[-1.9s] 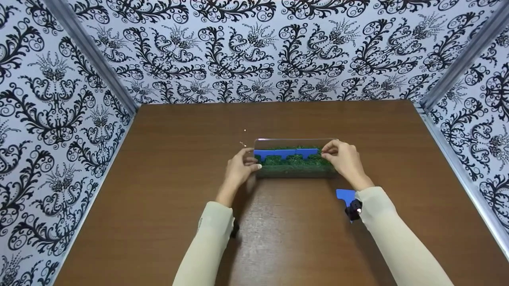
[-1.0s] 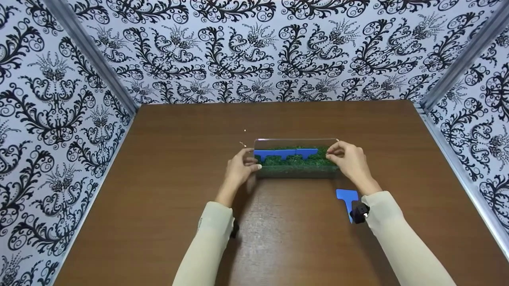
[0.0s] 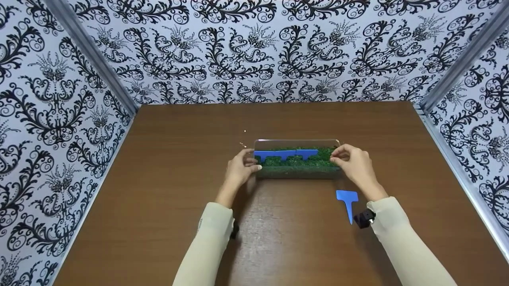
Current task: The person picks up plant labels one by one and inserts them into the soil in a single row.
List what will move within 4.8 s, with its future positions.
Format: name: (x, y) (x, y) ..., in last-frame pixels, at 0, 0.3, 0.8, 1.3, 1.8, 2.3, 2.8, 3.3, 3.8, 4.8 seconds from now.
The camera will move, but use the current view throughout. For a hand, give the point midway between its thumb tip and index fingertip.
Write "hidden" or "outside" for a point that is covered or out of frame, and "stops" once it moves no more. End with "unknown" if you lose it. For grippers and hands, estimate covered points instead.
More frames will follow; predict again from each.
right hand: (333, 159) (335, 160) (338, 160) (340, 159) (342, 161) (345, 162) (347, 163) (347, 165) (348, 166) (350, 170)

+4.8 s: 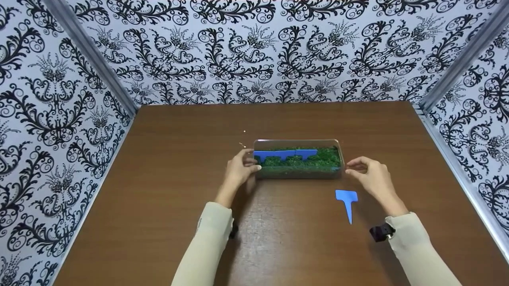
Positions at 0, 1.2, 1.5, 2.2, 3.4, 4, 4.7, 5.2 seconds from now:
right hand: (349, 170) (353, 180) (353, 182) (353, 187) (353, 198) (354, 204) (354, 209) (352, 214)

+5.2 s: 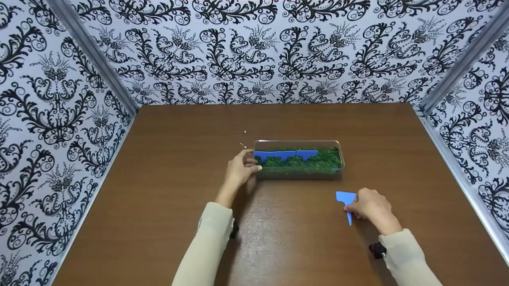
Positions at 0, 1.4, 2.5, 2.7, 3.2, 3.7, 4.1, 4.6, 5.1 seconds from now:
blue T-shaped plant label: (347, 202) (344, 200) (343, 146) (335, 147) (328, 148) (326, 151) (326, 151) (329, 149) (327, 153)
right hand: (352, 215) (350, 210) (344, 154) (337, 151) (329, 153) (330, 153) (330, 153) (333, 151) (331, 155)

